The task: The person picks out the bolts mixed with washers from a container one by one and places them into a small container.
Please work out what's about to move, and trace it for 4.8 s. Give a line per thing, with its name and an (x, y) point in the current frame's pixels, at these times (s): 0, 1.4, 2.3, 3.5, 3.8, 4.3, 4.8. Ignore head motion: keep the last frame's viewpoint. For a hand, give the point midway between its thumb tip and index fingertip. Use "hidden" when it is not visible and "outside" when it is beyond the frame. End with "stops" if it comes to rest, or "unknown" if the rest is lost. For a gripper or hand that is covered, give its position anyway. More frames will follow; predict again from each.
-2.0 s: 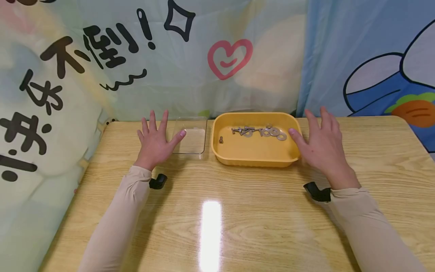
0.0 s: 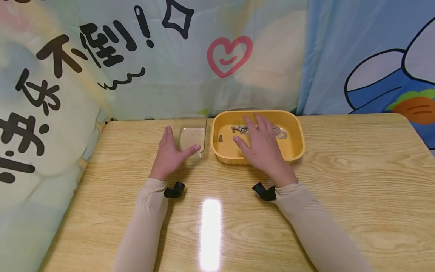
right hand: (252, 127) (235, 133) (233, 136) (234, 140) stops

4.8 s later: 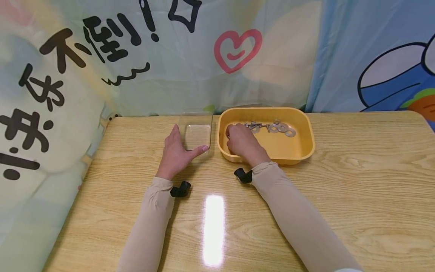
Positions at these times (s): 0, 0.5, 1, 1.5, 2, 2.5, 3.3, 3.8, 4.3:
short silver bolt: hidden (229, 134) (228, 131) (228, 130) (223, 129) (216, 130) (207, 133) (206, 134) (207, 139)
right hand: (243, 139) (242, 135) (241, 132) (241, 130) (235, 129) (229, 130) (221, 134) stops

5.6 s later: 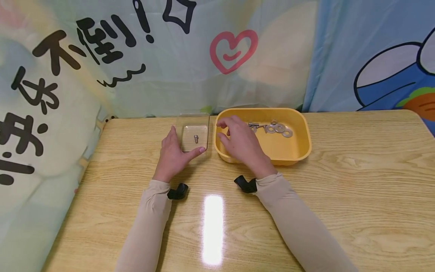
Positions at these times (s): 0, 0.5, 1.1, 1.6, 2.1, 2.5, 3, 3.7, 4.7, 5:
right hand: (232, 131) (240, 129) (252, 126) (259, 125) (266, 126) (272, 127) (274, 130) (274, 133) stops

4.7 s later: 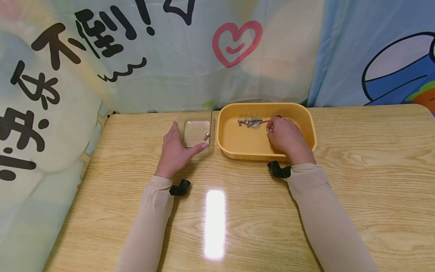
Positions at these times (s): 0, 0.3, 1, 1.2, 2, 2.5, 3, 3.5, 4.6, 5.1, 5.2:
short silver bolt: (269, 129) (269, 130) (268, 130) (268, 130) (267, 125) (265, 123) (262, 122) (256, 123) (233, 127) (223, 128) (220, 129)
right hand: (280, 131) (279, 131) (279, 133) (279, 132) (279, 126) (277, 124) (273, 124) (268, 124) (247, 128) (237, 130) (235, 130)

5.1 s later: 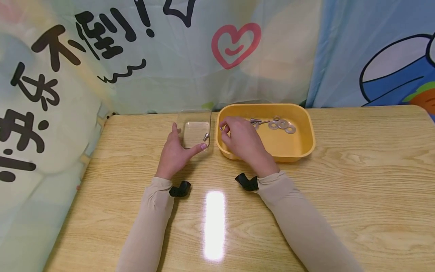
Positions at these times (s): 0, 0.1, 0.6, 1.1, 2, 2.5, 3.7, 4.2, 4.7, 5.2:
short silver bolt: (222, 129) (219, 129) (209, 132) (203, 133) (202, 135) (203, 140) stops
right hand: (237, 131) (234, 130) (226, 133) (220, 134) (218, 135) (220, 134) (236, 130) (243, 127) (248, 127) (252, 127)

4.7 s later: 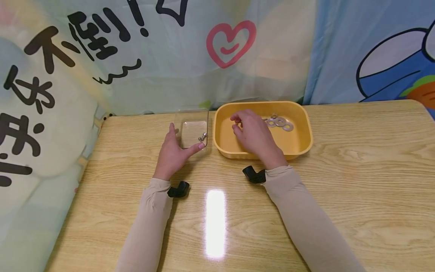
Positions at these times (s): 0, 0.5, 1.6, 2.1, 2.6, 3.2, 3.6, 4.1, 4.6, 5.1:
short silver bolt: (247, 123) (247, 123) (247, 123) (247, 126) (246, 132) (246, 134) (246, 135) (245, 132) (244, 128) (242, 126)
right hand: (246, 124) (250, 124) (256, 127) (258, 128) (259, 133) (259, 136) (259, 138) (259, 135) (259, 131) (257, 129)

